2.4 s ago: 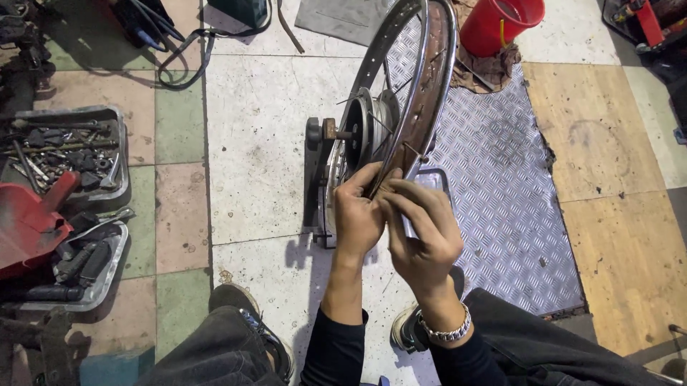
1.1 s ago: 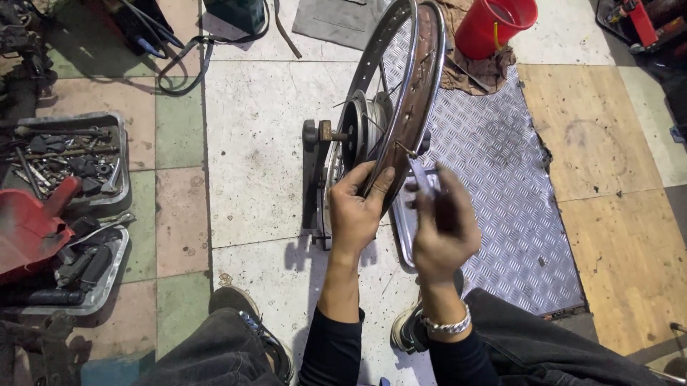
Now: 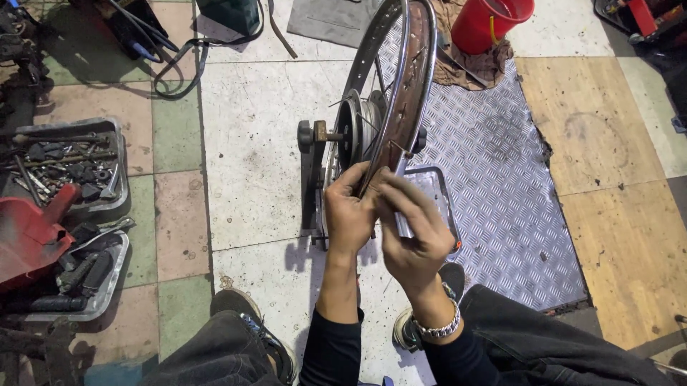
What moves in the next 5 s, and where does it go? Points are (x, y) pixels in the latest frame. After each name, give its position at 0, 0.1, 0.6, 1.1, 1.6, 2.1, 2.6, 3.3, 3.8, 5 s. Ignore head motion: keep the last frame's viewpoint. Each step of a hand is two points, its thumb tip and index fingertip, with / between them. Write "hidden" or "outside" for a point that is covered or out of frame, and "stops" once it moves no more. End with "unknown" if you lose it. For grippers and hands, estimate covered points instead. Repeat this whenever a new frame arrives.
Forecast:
small silver spoke wrench: (399, 172) (406, 176) (404, 175) (401, 173) (431, 147) (431, 155) (431, 163) (408, 175) (434, 156) (415, 189)
left hand: (387, 171)/(387, 169) (388, 170)/(386, 169) (389, 172)/(389, 171) (391, 175)/(389, 172) (390, 172)/(388, 172) (378, 179)/(383, 180) (392, 175)/(388, 175) (393, 177)/(393, 175) (393, 176)/(391, 177) (400, 180)/(394, 178)
right hand: (381, 195)/(380, 184) (402, 193)/(417, 178) (394, 109)/(404, 97) (369, 197)/(365, 190) (460, 133)/(469, 130) (361, 177)/(354, 168) (451, 164)/(470, 156) (367, 198)/(367, 193) (461, 147)/(471, 144) (400, 213)/(406, 210)

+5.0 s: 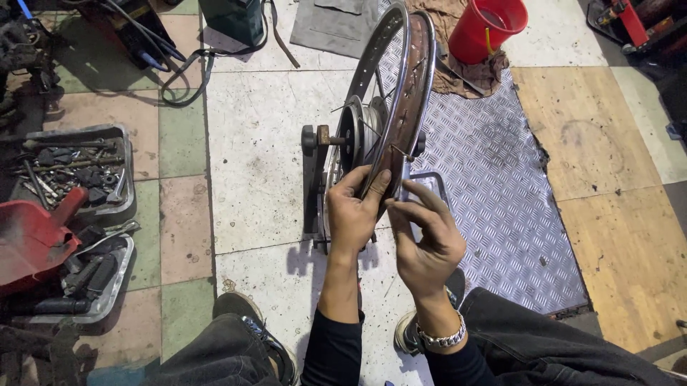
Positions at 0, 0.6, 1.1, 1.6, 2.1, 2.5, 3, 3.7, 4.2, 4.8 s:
small silver spoke wrench: (405, 180) (398, 175) (393, 171) (412, 176) (422, 172) (413, 171) (401, 170) (399, 167) (397, 165) (402, 172)
right hand: (392, 203)/(397, 200) (404, 117)/(412, 106) (364, 198)/(360, 191) (409, 202)/(431, 179) (431, 185)/(441, 173) (406, 102)/(411, 99) (390, 191)/(388, 184) (399, 115)/(407, 98) (376, 194)/(383, 179) (404, 118)/(417, 96)

